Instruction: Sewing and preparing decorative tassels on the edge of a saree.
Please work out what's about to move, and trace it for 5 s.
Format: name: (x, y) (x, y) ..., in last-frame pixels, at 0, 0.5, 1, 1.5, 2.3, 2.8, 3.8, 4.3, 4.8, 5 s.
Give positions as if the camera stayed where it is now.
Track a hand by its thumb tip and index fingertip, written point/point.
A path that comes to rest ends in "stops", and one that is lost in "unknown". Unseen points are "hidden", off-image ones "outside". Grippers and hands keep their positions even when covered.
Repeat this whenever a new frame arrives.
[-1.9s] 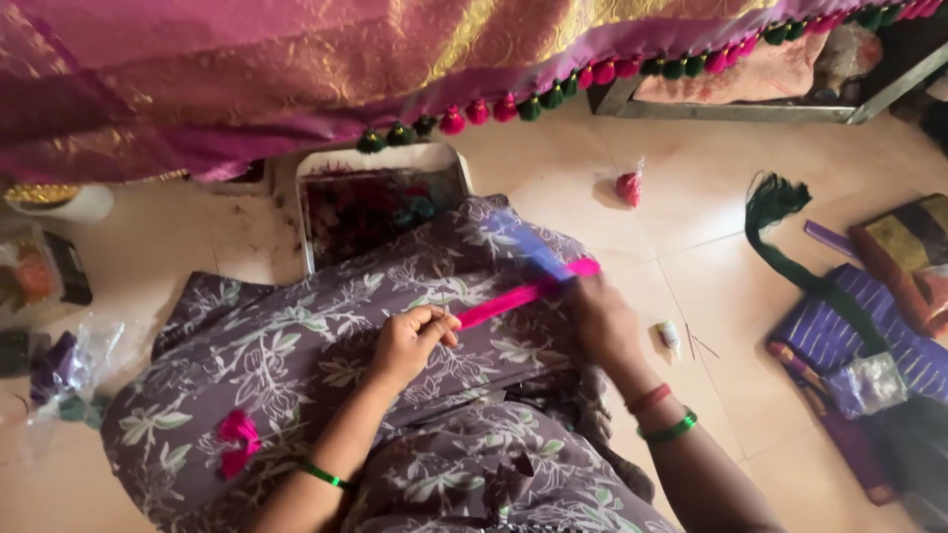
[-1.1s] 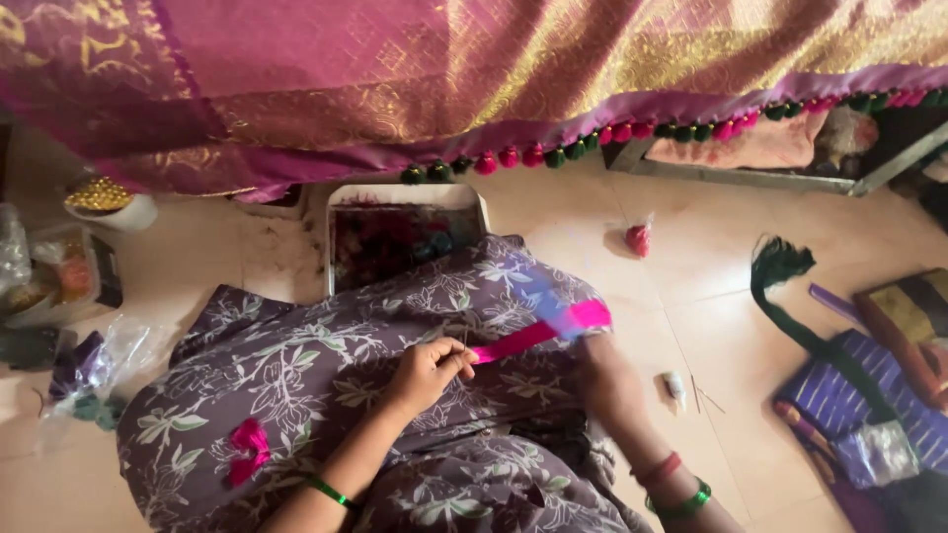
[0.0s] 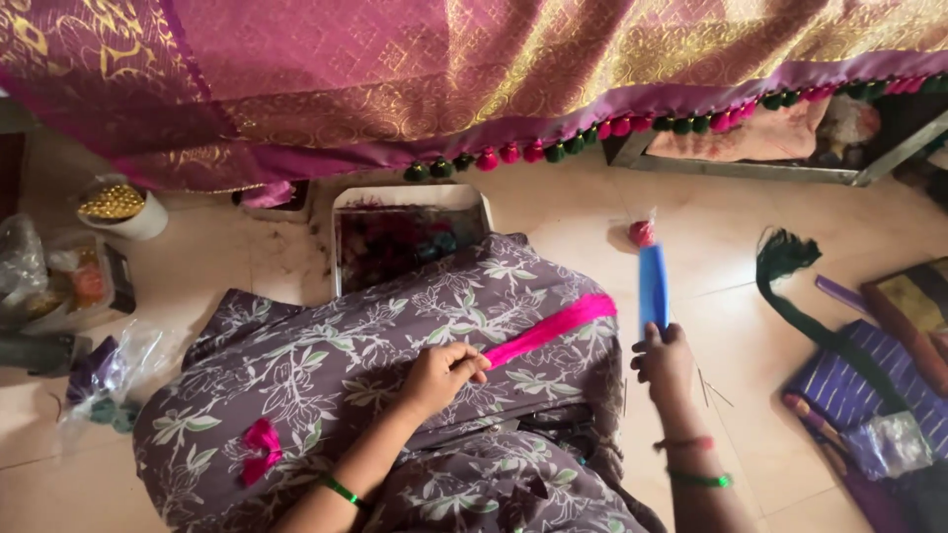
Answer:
blue plastic comb: (653, 296) (639, 288) (605, 287) (574, 285) (560, 316) (598, 288) (472, 391) stops
long pink silk thread bundle: (542, 333) (543, 342) (535, 336) (538, 336) (534, 338) (537, 337) (353, 281) (494, 269) (619, 196) (556, 234)
pink and gold saree with tassels: (437, 81) (437, 81) (437, 81) (437, 81) (437, 81) (437, 81) (437, 81) (437, 81) (437, 81) (377, 26)
left hand: (483, 362)/(487, 365) (480, 362)/(481, 367) (478, 361)/(482, 365) (474, 362)/(478, 367) (474, 362)/(478, 364) (476, 361)/(478, 367) (464, 283)/(462, 281) (504, 291)/(500, 294) (427, 279)/(422, 277) (382, 211)/(377, 196)
right hand: (644, 330)/(641, 333) (640, 341)/(640, 340) (620, 331)/(628, 330) (604, 342)/(602, 335) (600, 362)/(601, 346) (619, 342)/(621, 334) (541, 347)/(531, 316) (553, 221)/(546, 213) (795, 113)/(776, 118) (573, 196)/(550, 184)

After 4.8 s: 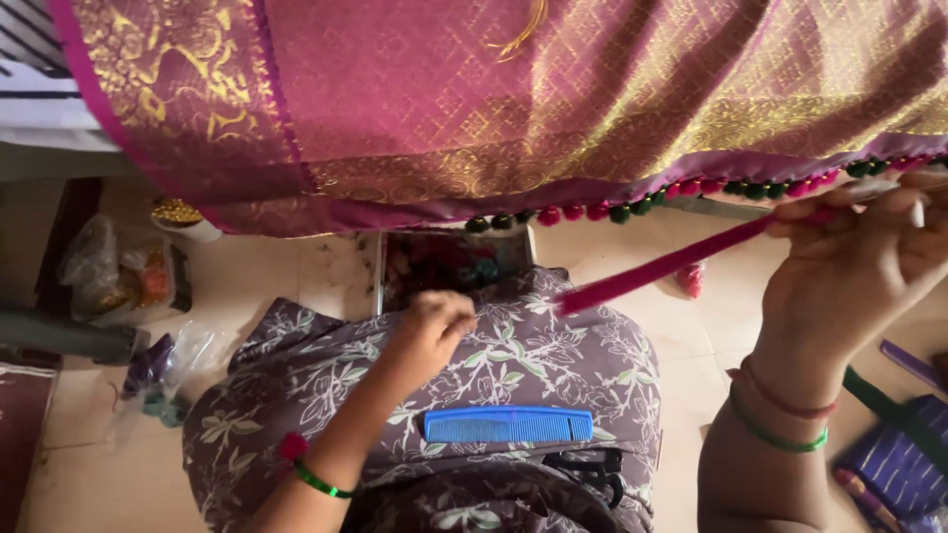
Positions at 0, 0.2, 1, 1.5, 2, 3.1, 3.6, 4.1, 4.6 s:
long pink silk thread bundle: (681, 259) (611, 290) hidden hidden hidden (466, 280) (471, 283) (486, 288) (485, 282)
pink and gold saree with tassels: (504, 101) (484, 107) (466, 141) (463, 146) (467, 122) (484, 139) (482, 150) stops
left hand: (474, 318)/(469, 315) (439, 252)/(435, 237) (458, 294)/(464, 284) (459, 295)/(464, 289) (452, 281)/(461, 305) (450, 263)/(448, 315) (458, 261)/(468, 294) (471, 274)/(476, 316) (475, 262)/(480, 309)
right hand: (885, 196)/(863, 199) (632, 253)/(609, 239) (498, 292)/(491, 293) (484, 288)/(481, 293) (482, 295)/(493, 290) (509, 230)/(517, 232) (494, 252)/(504, 252) (527, 238)/(532, 240) (513, 262)/(525, 262)

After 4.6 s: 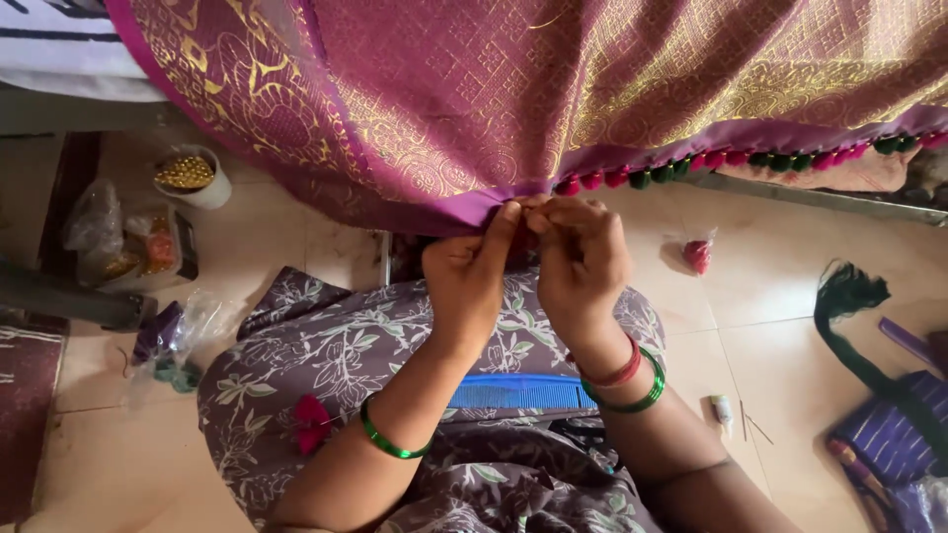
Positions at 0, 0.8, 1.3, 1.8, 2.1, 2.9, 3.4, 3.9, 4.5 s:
long pink silk thread bundle: (521, 234) (522, 206) (502, 221) (645, 99) (648, 244) (494, 249) (490, 263) (503, 273) (489, 236)
left hand: (510, 214)/(513, 262) (497, 201)/(506, 225) (491, 200)/(510, 201) (484, 194)/(497, 198) (489, 232)/(490, 217) (488, 244)/(500, 241) (504, 206)/(504, 215) (484, 233)/(498, 211) (484, 228)/(496, 228)
right hand: (551, 213)/(566, 211) (575, 176)/(580, 176) (559, 175)/(572, 164) outside/(926, 39) (899, 314)/(853, 301) (501, 202)/(494, 208) (512, 239)/(490, 249) (509, 282)/(504, 298) (499, 203)/(492, 214)

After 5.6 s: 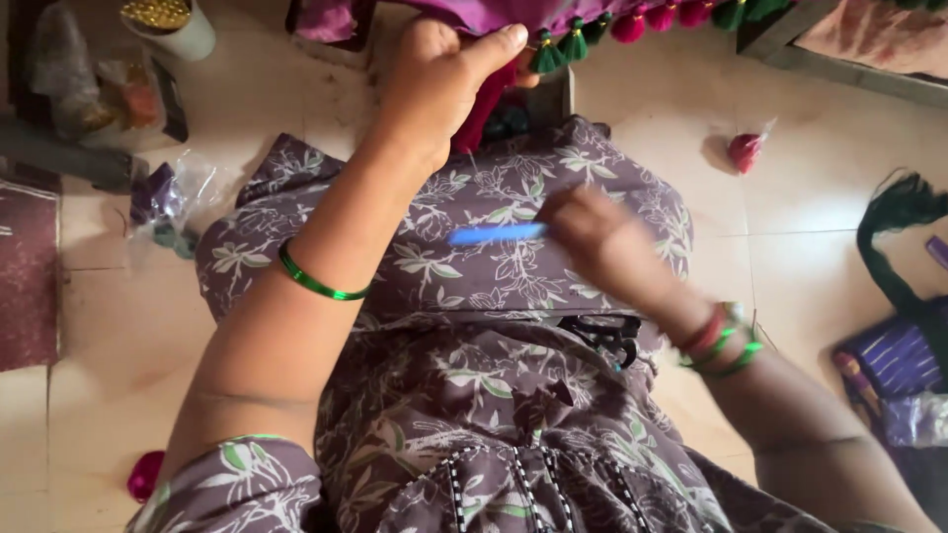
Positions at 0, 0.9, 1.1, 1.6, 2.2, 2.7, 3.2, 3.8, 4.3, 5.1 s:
blue plastic comb: (526, 231) (629, 90) (626, 114) (621, 131) (510, 232) stops
long pink silk thread bundle: (483, 107) (481, 120) (491, 97) (501, 109) (518, 118) (516, 132) (505, 141) (490, 149) (500, 128) (493, 142)
pink and gold saree with tassels: (548, 12) outside outside outside outside outside outside outside outside outside
left hand: (519, 34)/(517, 65) (520, 55)/(519, 68) (517, 57)/(520, 68) (517, 65)/(519, 74) (522, 140)/(532, 142) (518, 117)/(524, 112) (509, 109)/(513, 102) (512, 112)/(522, 123) (481, 97)/(494, 102) (497, 109)/(514, 112)
right hand: (552, 238)/(543, 221) (609, 99)/(582, 71) (599, 125)/(576, 102) (594, 142)/(564, 121) (562, 109)/(538, 119) (527, 122)/(504, 123) outside (550, 154)/(537, 146) (841, 148)/(832, 118) (521, 207)/(507, 134)

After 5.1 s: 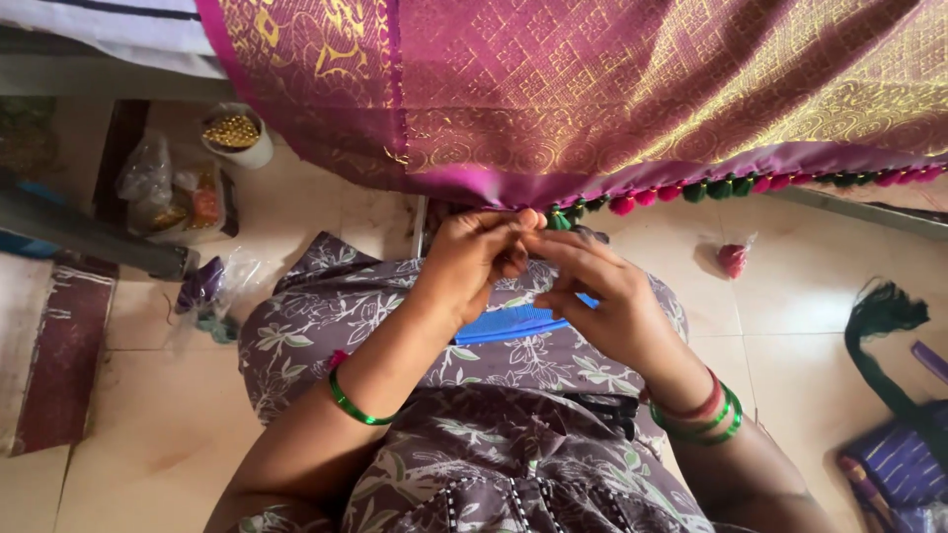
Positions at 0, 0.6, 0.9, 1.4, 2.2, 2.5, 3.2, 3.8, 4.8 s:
long pink silk thread bundle: (517, 244) (528, 234) (529, 234) (517, 240) (497, 272) (498, 271) (503, 268) hidden (518, 231)
pink and gold saree with tassels: (555, 92) (561, 91) (560, 98) (567, 95) (569, 87) (579, 81) (573, 101) (582, 89) (581, 98)
left hand: (521, 219)/(535, 221) (522, 213)/(535, 222) (524, 213)/(536, 220) (535, 222)/(531, 238) (517, 234)/(528, 230) (508, 219)/(508, 197) (514, 234)/(518, 228) (514, 228)/(512, 223) (514, 225)/(514, 220)
right hand: (543, 302)/(533, 243) (578, 314)/(585, 272) (598, 307)/(606, 269) (614, 284)/(601, 258) (523, 224)/(500, 212) (517, 181)/(507, 175) (557, 231)/(555, 222) (513, 206)/(502, 199) (572, 248)/(549, 239)

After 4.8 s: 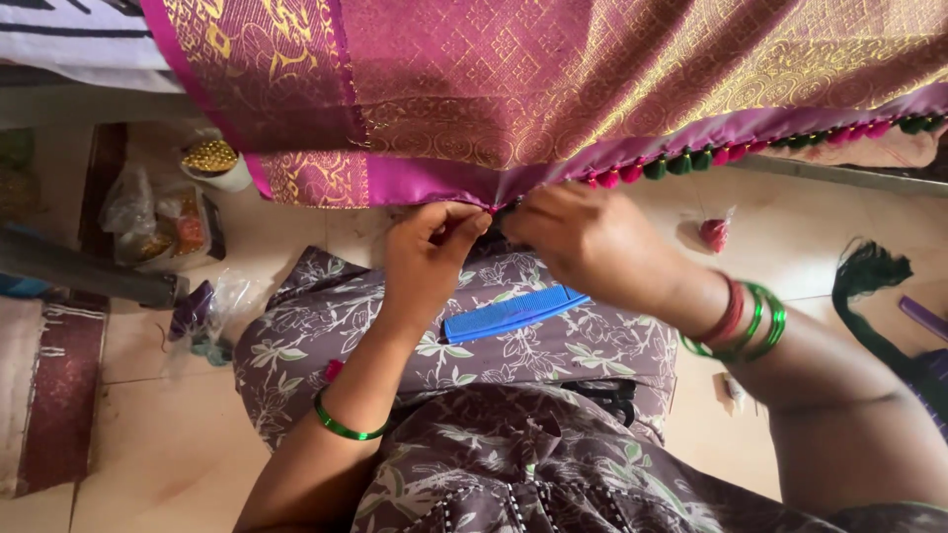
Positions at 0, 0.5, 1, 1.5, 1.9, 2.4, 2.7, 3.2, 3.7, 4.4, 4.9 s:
long pink silk thread bundle: (487, 225) (487, 237) (487, 248) (489, 239) (490, 236) (488, 232) (492, 234) (481, 248) (486, 236) (491, 219) hidden
pink and gold saree with tassels: (533, 89) (526, 82) (531, 92) (525, 92) (525, 88) (517, 87) stops
left hand: (483, 219)/(483, 215) (479, 207)/(477, 200) (497, 217)/(496, 207) (485, 196)/(483, 200) (476, 204)/(468, 198) (506, 223)/(498, 219) (495, 222)/(495, 209) (487, 223)/(484, 220) (487, 221)/(481, 221) (508, 245)/(499, 236) (489, 213)/(511, 184)
right hand: (538, 236)/(514, 229) (481, 191)/(472, 182) (515, 205)/(514, 201) (511, 203)/(507, 204) (510, 206)/(509, 204) (509, 204)/(525, 202) (527, 225)/(525, 217) (498, 216)/(489, 185) (506, 214)/(495, 199) (518, 218)/(522, 211) (518, 231)/(518, 224)

